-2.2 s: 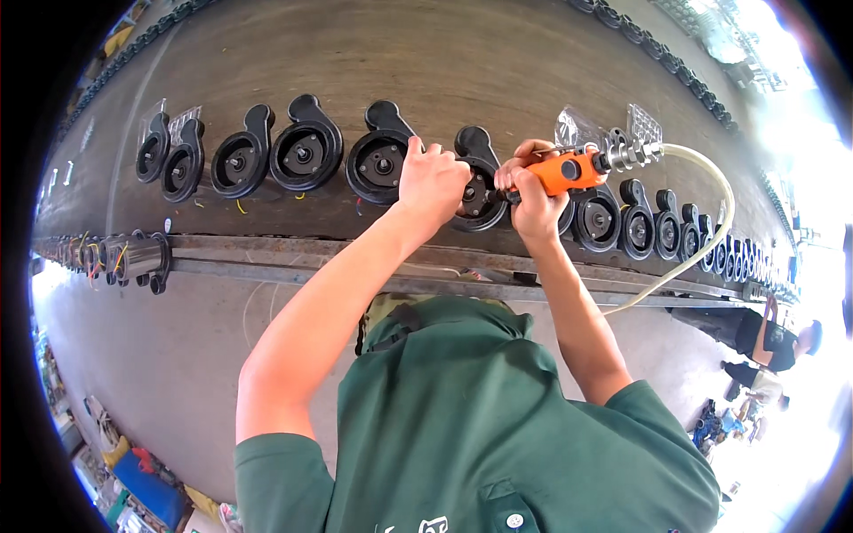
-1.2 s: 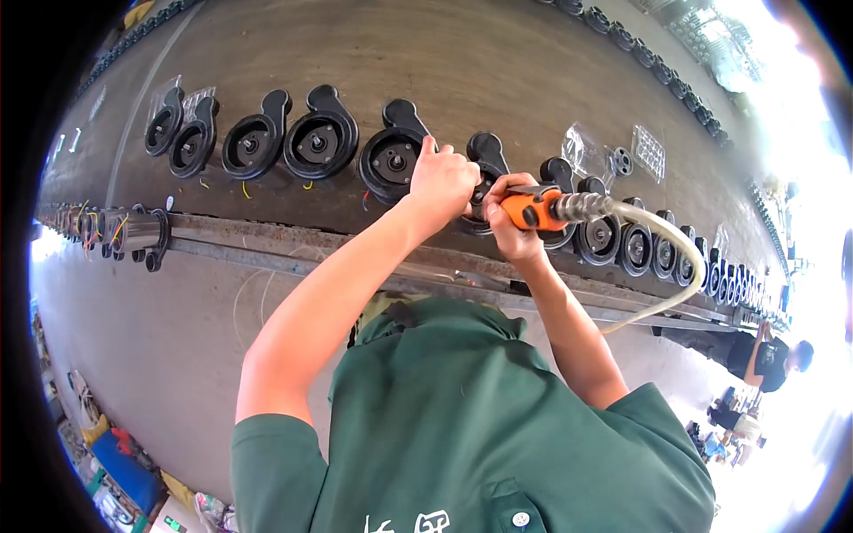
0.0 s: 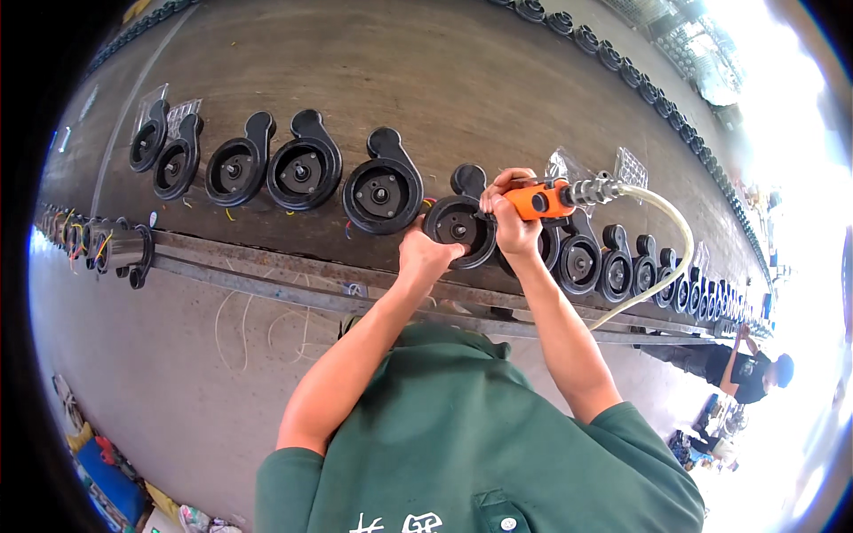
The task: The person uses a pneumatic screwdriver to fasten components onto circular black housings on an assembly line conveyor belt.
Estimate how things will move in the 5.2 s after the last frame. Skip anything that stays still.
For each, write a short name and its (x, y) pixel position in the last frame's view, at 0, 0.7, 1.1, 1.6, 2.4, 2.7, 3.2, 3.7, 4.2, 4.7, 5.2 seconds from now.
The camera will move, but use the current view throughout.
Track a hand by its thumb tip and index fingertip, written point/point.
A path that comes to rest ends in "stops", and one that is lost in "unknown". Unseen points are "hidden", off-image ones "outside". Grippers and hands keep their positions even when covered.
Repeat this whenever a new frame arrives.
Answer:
orange pneumatic screwdriver: (540, 201) (524, 188) (516, 177) (514, 183) (493, 196) (491, 187) (547, 233) (524, 264) (526, 232) (636, 308) (619, 312)
left hand: (464, 247)/(445, 222) (465, 243)/(449, 219) (468, 242)/(441, 211) (469, 241)/(438, 208) (467, 240)/(442, 214) (467, 238)/(443, 210) (450, 238)/(447, 220) (449, 241)/(442, 219) (449, 238)/(446, 221) (504, 256)/(512, 223) (505, 254)/(500, 226)
right hand: (496, 195)/(501, 180) (481, 182)/(486, 169) (471, 182)/(471, 163) (468, 187)/(471, 168) (445, 203)/(450, 187) (445, 196)/(450, 178) (501, 225)/(507, 207) (480, 251)/(486, 237) (482, 233)/(489, 213) (612, 285)/(622, 271) (599, 292)/(608, 281)

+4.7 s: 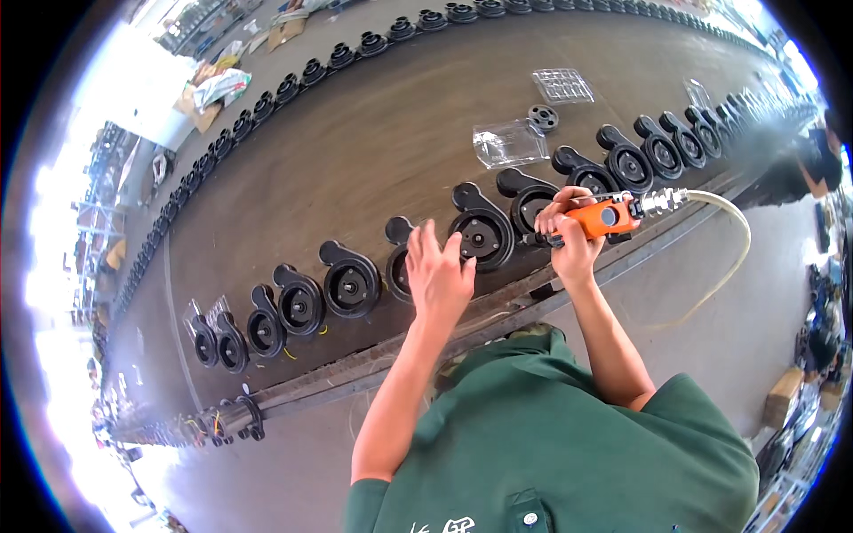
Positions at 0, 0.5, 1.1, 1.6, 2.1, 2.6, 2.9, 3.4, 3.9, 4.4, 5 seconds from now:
orange pneumatic screwdriver: (601, 217) (598, 231) (550, 201) (534, 191) (528, 183) (524, 172) (512, 175) (489, 164) (486, 163) (526, 180) (534, 194)
right hand: (556, 218)/(557, 198) (559, 230)/(561, 214) (509, 207)/(511, 191) (498, 205)/(497, 188) (490, 195)/(489, 182) (488, 186)/(487, 173) (476, 193)/(479, 183) (463, 187)/(462, 180) (463, 188)/(461, 180) (488, 202)/(483, 187) (498, 211)/(492, 197)

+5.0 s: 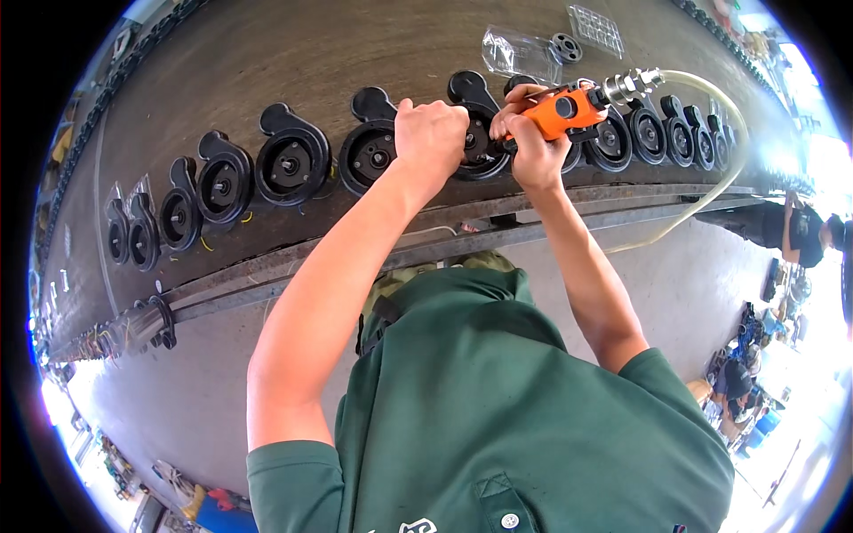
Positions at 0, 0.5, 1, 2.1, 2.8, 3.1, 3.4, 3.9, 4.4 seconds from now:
orange pneumatic screwdriver: (562, 113) (561, 112) (554, 123) (572, 93) (543, 83) (534, 71) (518, 76) (514, 79) (492, 90)
left hand: (457, 153)/(450, 133) (454, 149)/(450, 132) (454, 151)/(451, 130) (482, 157)/(484, 159) (479, 157)/(483, 155) (480, 156)/(480, 152) (479, 153)/(472, 148) (481, 153)/(483, 153) (483, 153)/(483, 156)
right hand: (511, 116)/(509, 97) (510, 116)/(512, 98) (495, 128)/(501, 110) (521, 91)/(525, 68) (490, 89)/(496, 74) (486, 81)/(490, 66) (470, 91)/(467, 69) (466, 93)/(461, 74) (444, 109)/(444, 90)

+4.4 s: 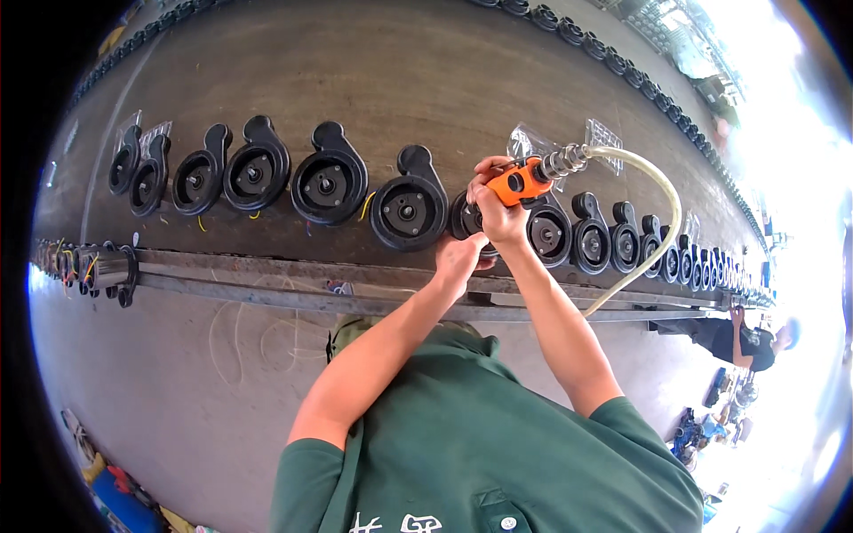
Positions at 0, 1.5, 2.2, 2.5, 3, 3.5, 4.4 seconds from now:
orange pneumatic screwdriver: (520, 184) (555, 238) (564, 247) (648, 286) (647, 279) (648, 270) (610, 218)
left hand: (487, 233)/(484, 236) (477, 244)/(487, 243) (504, 306)/(506, 311) (529, 253)/(532, 243) (516, 233)/(523, 219) (518, 249)/(534, 212) (524, 249)/(518, 224)
right hand: (477, 187)/(481, 172) (513, 226)/(522, 211) (525, 224)/(540, 208) (615, 255)/(628, 240) (625, 266)/(632, 252) (626, 254)/(630, 240) (580, 213)/(584, 209)

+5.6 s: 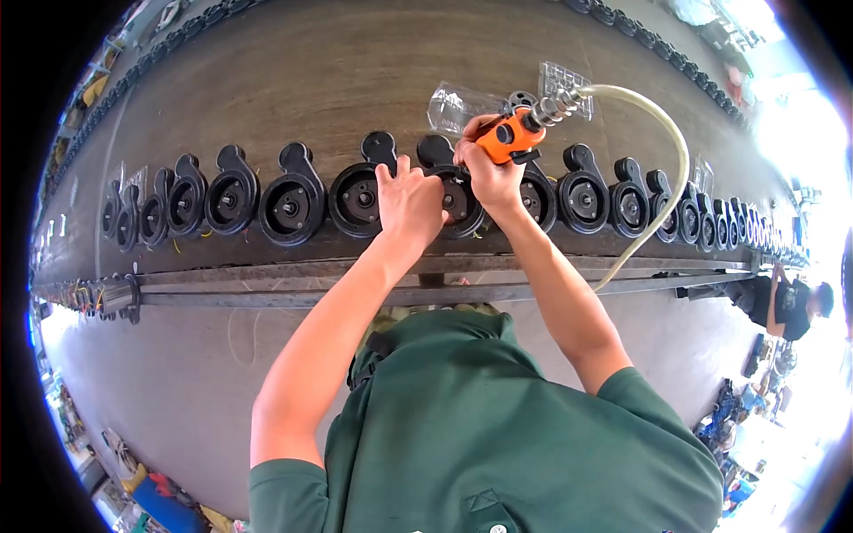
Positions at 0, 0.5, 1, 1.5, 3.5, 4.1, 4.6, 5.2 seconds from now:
orange pneumatic screwdriver: (509, 137) (486, 130) (539, 172) (541, 182) (531, 174) (510, 185) (505, 180) (494, 148)
left hand: (438, 215)/(428, 204) (443, 215)/(430, 201) (441, 215)/(429, 197) (442, 214)/(430, 196) (442, 212)/(432, 195) (442, 210)/(431, 195) (433, 237)/(414, 173) (433, 238)/(415, 175)
right hand: (460, 145)/(467, 133) (447, 144)/(451, 132) (489, 177)/(491, 158) (494, 182)/(495, 162) (483, 182)/(487, 161) (462, 195)/(469, 182) (461, 189)/(465, 171) (447, 162)/(447, 141)

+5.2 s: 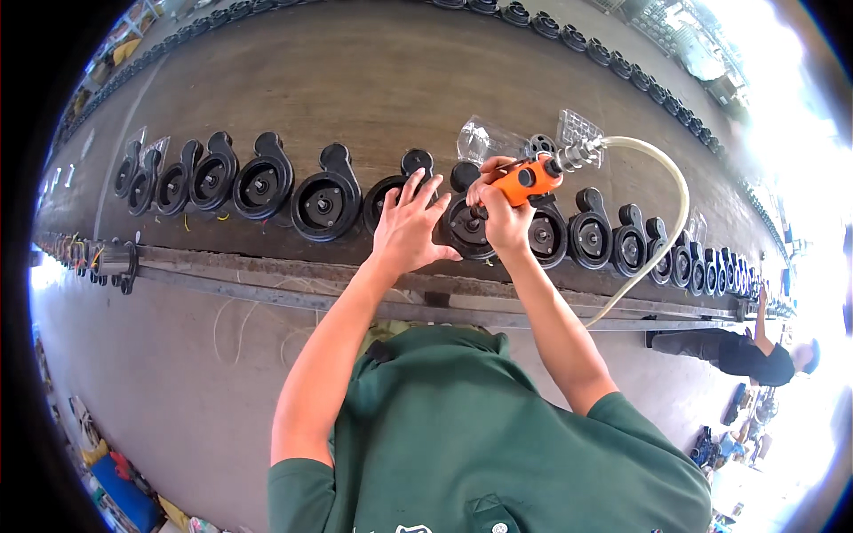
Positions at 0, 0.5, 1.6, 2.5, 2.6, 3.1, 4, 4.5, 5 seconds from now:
orange pneumatic screwdriver: (526, 181) (518, 184) (503, 186) (550, 182) (547, 181) (525, 175) (661, 254) (658, 253) (631, 238)
left hand: (454, 257)/(445, 197) (452, 256)/(447, 198) (454, 255)/(447, 195) (453, 257)/(446, 199) (454, 257)/(446, 200) (457, 256)/(448, 196) (495, 251)/(490, 225) (515, 249)/(518, 220) (523, 254)/(527, 218)
right hand: (483, 187)/(486, 168) (474, 190)/(477, 173) (461, 196)/(465, 176) (510, 179)/(512, 162) (509, 179)/(512, 163) (503, 176)/(502, 167) (630, 230)/(637, 215) (634, 237)/(639, 222) (602, 224)/(606, 212)

